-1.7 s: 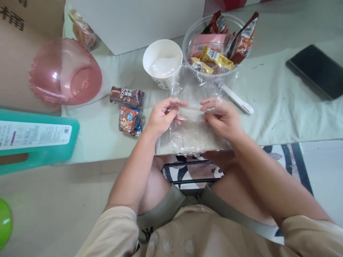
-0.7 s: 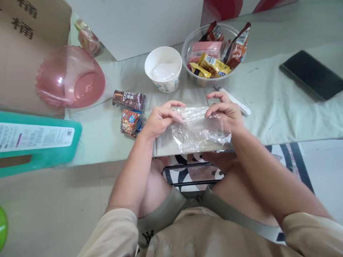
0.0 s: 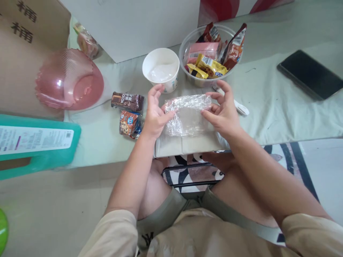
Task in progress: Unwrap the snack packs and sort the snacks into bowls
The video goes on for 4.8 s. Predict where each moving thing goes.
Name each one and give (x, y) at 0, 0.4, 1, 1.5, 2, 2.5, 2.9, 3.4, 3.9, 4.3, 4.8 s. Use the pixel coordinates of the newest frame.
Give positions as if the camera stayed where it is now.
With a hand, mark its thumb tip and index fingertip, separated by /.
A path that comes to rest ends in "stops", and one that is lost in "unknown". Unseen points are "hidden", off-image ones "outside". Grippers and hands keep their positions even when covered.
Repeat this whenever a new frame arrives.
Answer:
clear plastic wrap sheet: (188, 115) (190, 114) (191, 111) (192, 119) (187, 123) (190, 118) (189, 121) (151, 60) (156, 67) (159, 71) (159, 71)
left hand: (180, 112)/(166, 87) (177, 114)/(164, 84) (178, 113)/(180, 108) (170, 110)/(173, 116) (176, 120)/(177, 103) (190, 119)/(187, 114) (180, 111)/(180, 114) (155, 74)/(147, 73) (168, 76)/(170, 76) (132, 54)/(137, 50) (140, 109)/(131, 91)
right hand: (199, 111)/(214, 83) (197, 112)/(198, 108) (197, 113)/(196, 111) (210, 110)/(207, 115) (204, 116)/(207, 99) (193, 119)/(193, 118) (197, 115)/(196, 120) (194, 109)/(195, 98) (192, 107)/(190, 97) (188, 109)/(183, 100) (173, 117)/(169, 109)

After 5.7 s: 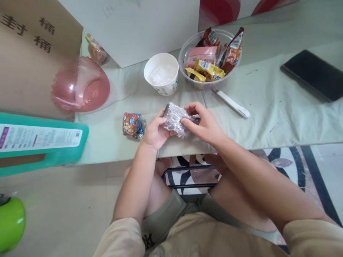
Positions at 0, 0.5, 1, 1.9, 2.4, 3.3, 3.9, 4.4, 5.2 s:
clear plastic wrap sheet: (177, 119) (178, 113) (169, 108) (160, 103) (183, 113) (185, 120) (186, 114) (185, 111) (188, 110)
brown cocoa snack packs: (177, 119) (177, 112) (167, 108) (158, 103) (181, 113) (185, 120) (186, 114) (186, 115) (188, 116)
white utility knife: (233, 104) (223, 97) (196, 112) (196, 119) (221, 103) (237, 99) stops
left hand: (168, 118)/(171, 110) (177, 113)/(170, 100) (169, 112)/(160, 101) (150, 102)/(142, 96) (178, 113)/(168, 116) (167, 111)/(166, 113) (164, 118)/(164, 114) (149, 99)/(150, 107) (165, 118)/(162, 108)
right hand: (182, 121)/(184, 112) (213, 106)/(216, 102) (193, 118)/(192, 117) (197, 123)/(198, 126) (222, 106)/(222, 103) (207, 115)/(202, 117) (208, 118)/(207, 115) (227, 96)/(223, 96) (208, 116)/(200, 108)

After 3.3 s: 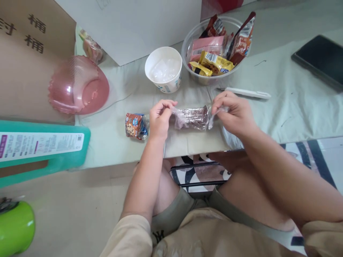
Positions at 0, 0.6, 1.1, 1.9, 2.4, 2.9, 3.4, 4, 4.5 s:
clear plastic wrap sheet: (192, 118) (192, 111) (192, 109) (193, 107) (194, 112) (198, 120) (193, 126) (196, 123) (193, 128)
left hand: (172, 109)/(171, 111) (168, 117)/(169, 113) (152, 98)/(154, 106) (170, 117)/(166, 107) (165, 110)/(162, 112) (161, 103)/(157, 110) (165, 110)/(154, 100) (193, 141)/(194, 141) (159, 138)/(163, 131)
right hand: (215, 112)/(209, 114) (217, 115)/(215, 111) (237, 90)/(233, 90) (216, 113)/(206, 104) (214, 142)/(212, 145) (200, 146)/(198, 147) (197, 134)/(190, 130) (196, 126)/(190, 109) (199, 124)/(192, 108)

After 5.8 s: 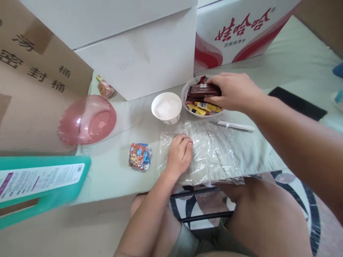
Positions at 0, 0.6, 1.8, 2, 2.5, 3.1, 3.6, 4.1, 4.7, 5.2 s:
clear plastic wrap sheet: (201, 152) (201, 152) (201, 152) (201, 152) (210, 152) (209, 149) (211, 144) (212, 145) (206, 142) (207, 154)
brown cocoa snack packs: (204, 91) (200, 88) (205, 98) stops
left hand: (190, 142)/(194, 146) (192, 141)/(194, 146) (171, 138)/(180, 140) (206, 194)/(202, 171) (177, 165)/(162, 165) (172, 139)/(172, 146) (177, 137)/(176, 142) (178, 145)/(177, 148) (175, 146)/(171, 131) (177, 148)/(176, 135)
right hand: (207, 98)/(206, 85) (199, 96)/(199, 76) (237, 181)/(234, 184) (242, 179)/(241, 181) (248, 168)/(252, 159) (249, 143)/(245, 145) (253, 146)/(244, 147) (248, 142)/(246, 135) (225, 157)/(219, 150) (211, 156)/(208, 139)

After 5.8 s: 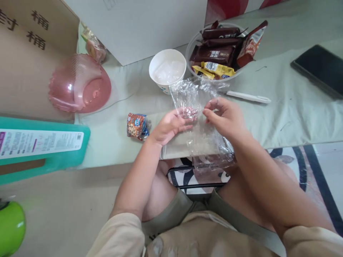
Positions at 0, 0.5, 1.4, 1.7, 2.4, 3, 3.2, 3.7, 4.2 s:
clear plastic wrap sheet: (202, 125) (193, 129) (200, 128) (198, 124) (197, 113) (194, 119) (199, 123) (196, 113) (199, 119)
left hand: (189, 116)/(192, 111) (179, 111)/(183, 111) (173, 105)/(180, 121) (181, 114)/(178, 103) (187, 112)/(182, 109) (182, 116)/(181, 114) (179, 118)/(179, 118) (181, 121)/(179, 110) (193, 118)/(192, 101)
right hand: (202, 111)/(204, 112) (200, 120)/(202, 118) (216, 113)/(211, 118) (217, 110)/(212, 100) (199, 118)/(207, 119) (209, 115)/(207, 111) (216, 111)/(214, 117) (205, 118)/(211, 98) (199, 123)/(202, 124)

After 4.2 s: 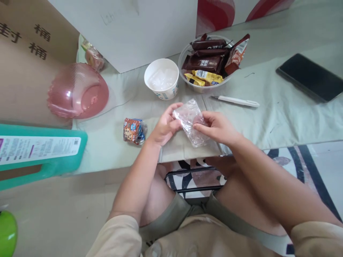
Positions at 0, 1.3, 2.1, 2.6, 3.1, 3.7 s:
clear plastic wrap sheet: (192, 123) (184, 120) (178, 115) (169, 77) hidden hidden
white paper bowl: (162, 79) (162, 79) (162, 79) (162, 79) (161, 74) (162, 71)
left hand: (185, 122)/(185, 106) (180, 125)/(179, 109) (176, 119)/(169, 118) (160, 81)/(164, 80) (174, 89)/(169, 93) (164, 88)/(163, 86)
right hand: (192, 127)/(196, 128) (190, 119)/(191, 102) (189, 115)/(193, 110) (189, 104)/(189, 103) (213, 89)/(213, 82) (203, 90)/(209, 89)

